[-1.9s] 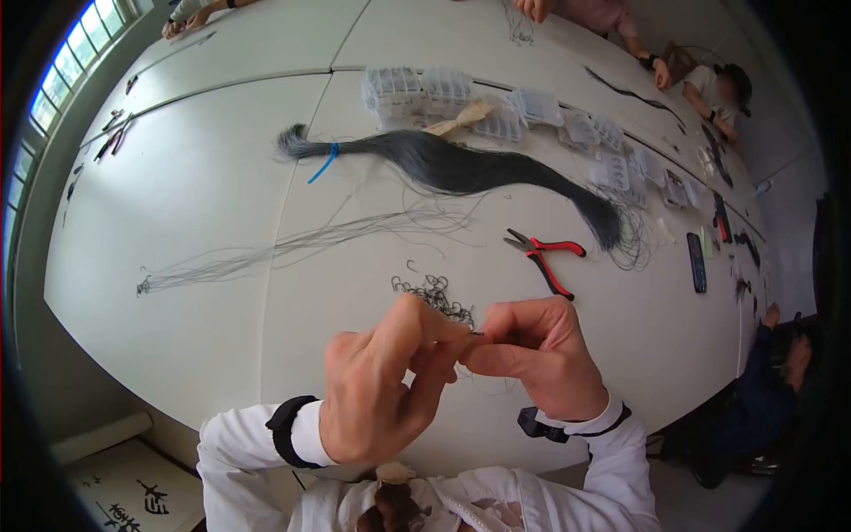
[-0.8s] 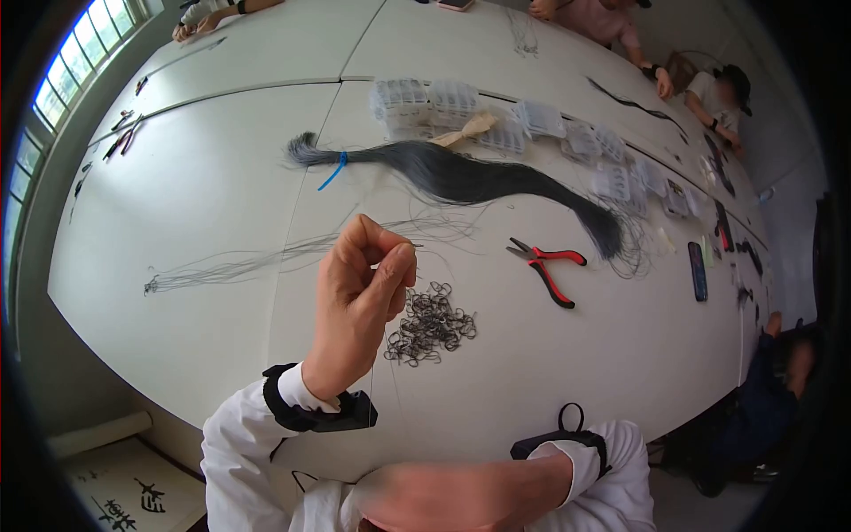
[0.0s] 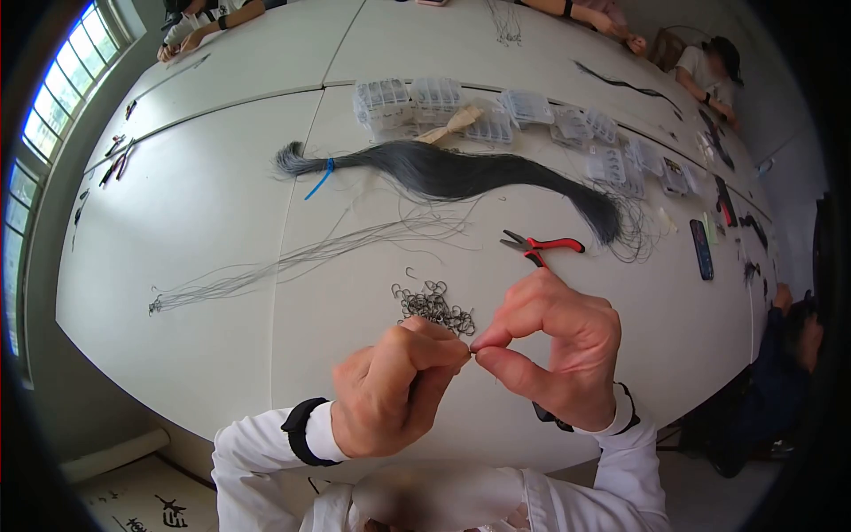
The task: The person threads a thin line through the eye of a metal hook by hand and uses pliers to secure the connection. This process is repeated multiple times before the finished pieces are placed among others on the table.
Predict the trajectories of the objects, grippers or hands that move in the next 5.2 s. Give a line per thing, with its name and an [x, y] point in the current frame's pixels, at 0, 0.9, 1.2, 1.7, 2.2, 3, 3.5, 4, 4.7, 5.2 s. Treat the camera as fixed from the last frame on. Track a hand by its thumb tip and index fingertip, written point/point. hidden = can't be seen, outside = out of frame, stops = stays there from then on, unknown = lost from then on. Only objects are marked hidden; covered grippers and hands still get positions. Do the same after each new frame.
red and black pliers: [532, 249] [532, 249] [532, 249] [532, 249] [534, 250] [536, 367] [524, 367] [544, 370] [704, 312] [722, 294]
metal hook with tied line: [471, 350] [475, 339] [471, 345] [470, 341] [465, 330] [441, 299] [441, 300] [450, 314] [428, 277] [434, 272]
left hand: [451, 350]/[450, 347] [452, 347]/[450, 345] [455, 345]/[443, 343] [449, 346]/[443, 337] [441, 331]/[437, 327] [426, 308]/[422, 302] [427, 310]/[423, 303] [436, 315]/[428, 314] [410, 275]/[402, 287] [410, 272]/[400, 283]
right hand: [486, 353]/[487, 343] [488, 341]/[496, 333] [481, 360]/[489, 334] [543, 307]/[555, 279] [546, 287]/[556, 236] [558, 410]/[518, 384] [540, 409]/[518, 387] [554, 405]/[543, 397] [697, 349]/[683, 336] [719, 301]/[713, 286]

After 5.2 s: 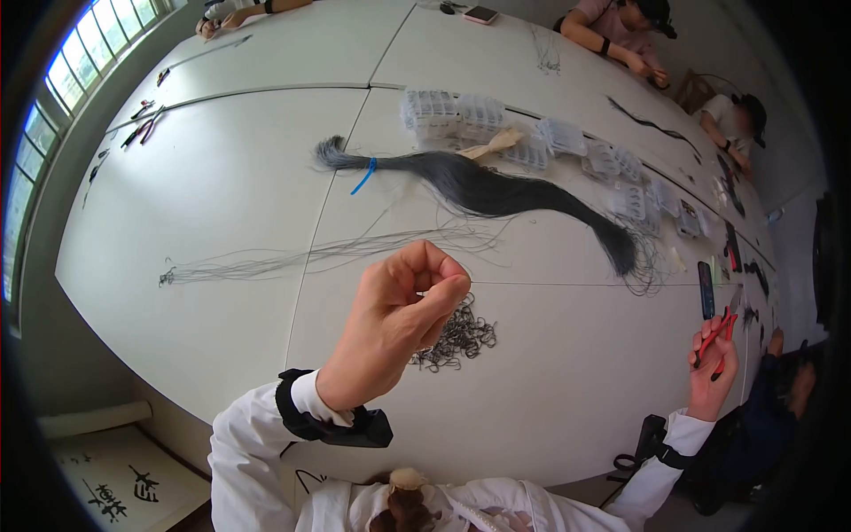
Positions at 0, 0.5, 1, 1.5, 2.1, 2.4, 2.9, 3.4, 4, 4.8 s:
red and black pliers: [723, 330] [740, 332] [736, 298] [537, 266] [530, 260] stops
metal hook with tied line: [472, 282] [475, 291] [508, 327] [517, 341] [518, 345] [517, 340] [521, 335] [513, 338] [519, 332] [519, 339]
left hand: [468, 278]/[456, 286] [470, 283]/[456, 293] [489, 335]/[487, 325] [501, 350]/[499, 319] [507, 357]/[497, 328] [503, 348]/[497, 323] [507, 352]/[501, 330] [487, 342]/[482, 336] [497, 342]/[491, 331] [484, 340]/[483, 340]
right hand: [719, 337]/[716, 323] [738, 337]/[738, 325] [725, 304]/[727, 295] [547, 287]/[557, 263] [533, 289]/[541, 268] [521, 360]/[524, 336] [527, 342]/[536, 328] stops

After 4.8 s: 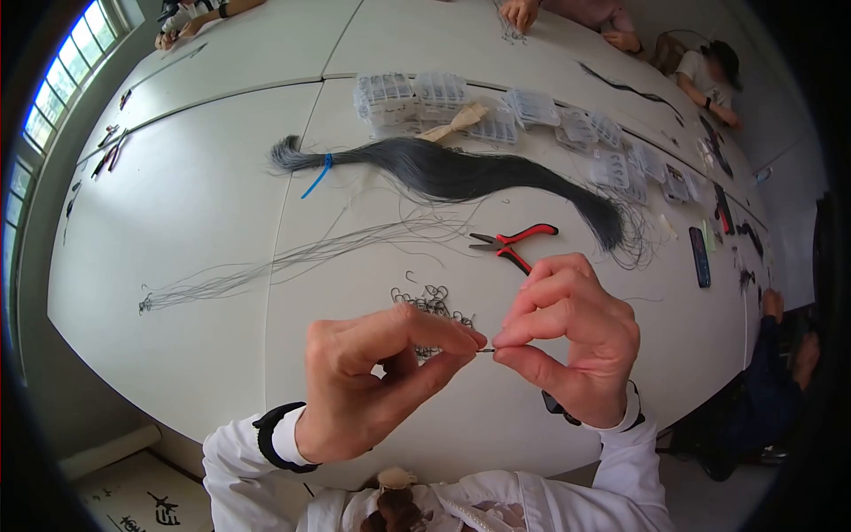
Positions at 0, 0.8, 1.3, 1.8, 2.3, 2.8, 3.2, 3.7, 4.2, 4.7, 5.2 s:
metal hook with tied line: [485, 350] [487, 354] [487, 356] [479, 340] [223, 321] [128, 327] [133, 315] hidden hidden hidden hidden
left hand: [446, 352]/[443, 354] [443, 360]/[454, 359] [439, 359]/[452, 360] [430, 345]/[438, 346] [221, 314]/[214, 315] [136, 319]/[131, 315] [130, 309]/[130, 304] [172, 221]/[174, 221] [347, 154]/[345, 151] [366, 148]/[371, 144] [386, 148]/[387, 144]
right hand: [493, 357]/[504, 338] [501, 356]/[507, 341] [503, 358]/[506, 342] [510, 342]/[525, 329] [598, 270]/[606, 268] [447, 216]/[450, 208] [418, 232]/[411, 227] [423, 177]/[433, 164] [421, 162]/[426, 157] [427, 156]/[430, 154] [421, 149]/[421, 146]

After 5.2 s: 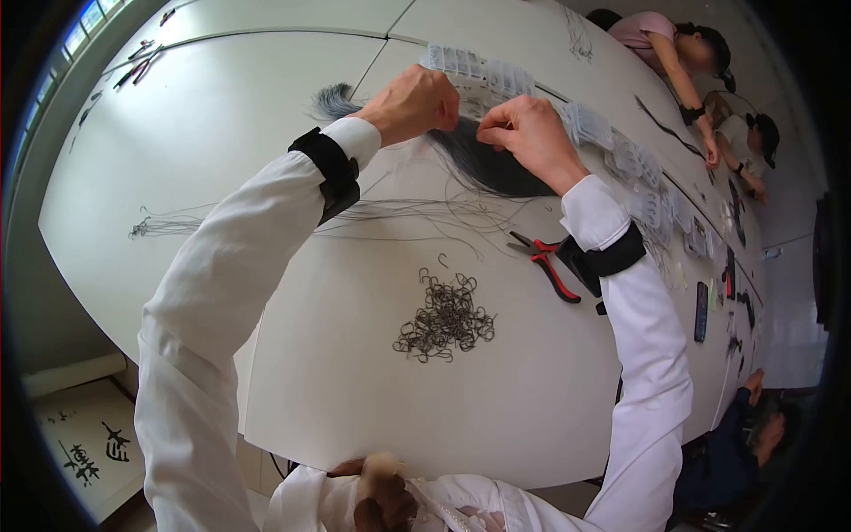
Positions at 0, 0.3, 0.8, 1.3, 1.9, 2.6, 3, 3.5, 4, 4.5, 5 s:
thin line strand: hidden hidden [466, 116] [674, 103] [653, 184] [591, 310] [562, 332] [583, 296] [587, 306] [566, 314] [568, 314]
metal hook: hidden hidden hidden hidden hidden hidden hidden hidden hidden [485, 325] [535, 319]
left hand: [448, 123]/[450, 119] [446, 120]/[448, 116] [387, 120]/[395, 109] [378, 121]/[386, 110] [440, 117]/[446, 102] [539, 312]/[525, 313] [531, 339]/[541, 331] [485, 319]/[486, 307] [467, 332]/[482, 322] [474, 328]/[485, 316] [530, 319]/[528, 308]
right hand: [484, 134]/[484, 131] [479, 129]/[484, 116] [473, 118]/[477, 121] [682, 97]/[679, 96] [814, 335]/[814, 321] [647, 312]/[652, 312] [536, 411]/[580, 284] [592, 307]/[599, 307] [596, 315]/[604, 317] [579, 320]/[583, 322] [582, 318]/[575, 320]

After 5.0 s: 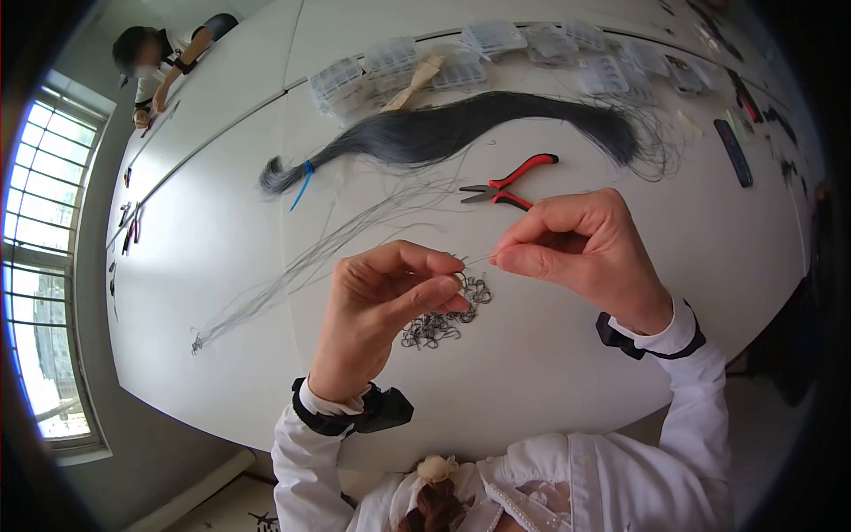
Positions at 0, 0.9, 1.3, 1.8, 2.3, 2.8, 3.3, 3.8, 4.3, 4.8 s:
thin line strand: [487, 259] [474, 300] [471, 271] [466, 280] [489, 318] [476, 302] [492, 303] [493, 300] [495, 333] [483, 345]
metal hook: [460, 278] [473, 304] [456, 278] [458, 286] [456, 290] [470, 306] [472, 314] [478, 296] [478, 302] [470, 330]
left hand: [450, 282]/[449, 271] [465, 312]/[459, 308] [440, 291]/[444, 284] [442, 291]/[452, 285] [450, 301]/[451, 308] [458, 305]/[462, 313] [461, 317]/[458, 322] [465, 303]/[477, 319] [463, 330]/[472, 332] [465, 342]/[462, 339]
right hand: [505, 256]/[503, 260] [487, 303]/[489, 292] [484, 282]/[480, 273] [473, 288]/[455, 306] [480, 308]/[473, 251] [492, 300]/[483, 287] [487, 321]/[464, 271] [508, 297]/[499, 292] [521, 293]/[504, 283] [499, 334]/[479, 316]

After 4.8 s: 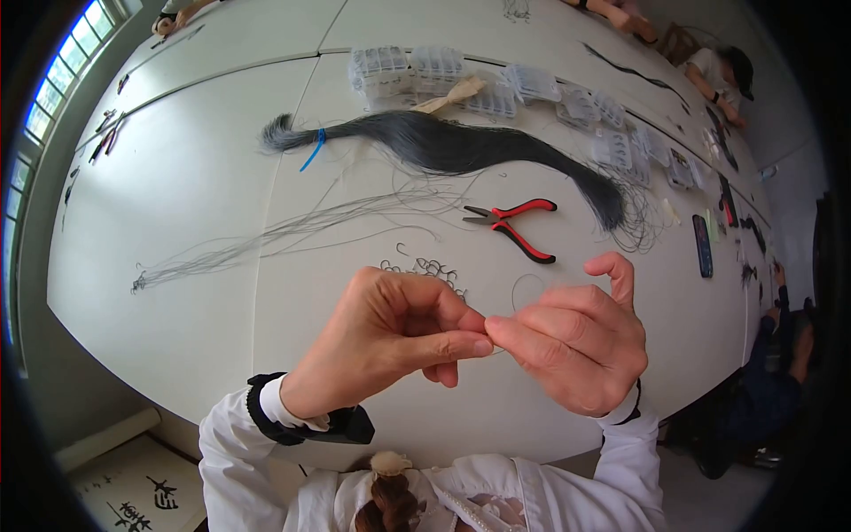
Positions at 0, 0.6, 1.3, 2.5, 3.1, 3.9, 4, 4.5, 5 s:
thin line strand: [497, 350] [494, 341] [499, 339] [497, 309] [560, 294] [506, 310] [510, 311] [499, 314] [499, 314]
metal hook: [488, 334] [489, 337] [487, 341] [475, 312] [468, 310] [474, 309] [475, 310] [476, 315] [482, 318]
left hand: [481, 345]/[476, 342] [475, 347]/[469, 349] [473, 352]/[471, 350] [456, 322]/[445, 324] [457, 323]/[442, 325] [455, 316]/[456, 314] [452, 320]/[451, 314] [452, 324]/[460, 315] [457, 329]/[466, 320]
right hand: [509, 343]/[505, 322] [499, 352]/[510, 327] [512, 340]/[523, 325] [495, 351]/[480, 295] [694, 229]/[677, 204] [601, 264]/[606, 231] [551, 299]/[559, 284] [545, 315]/[536, 289] [550, 321]/[524, 301]

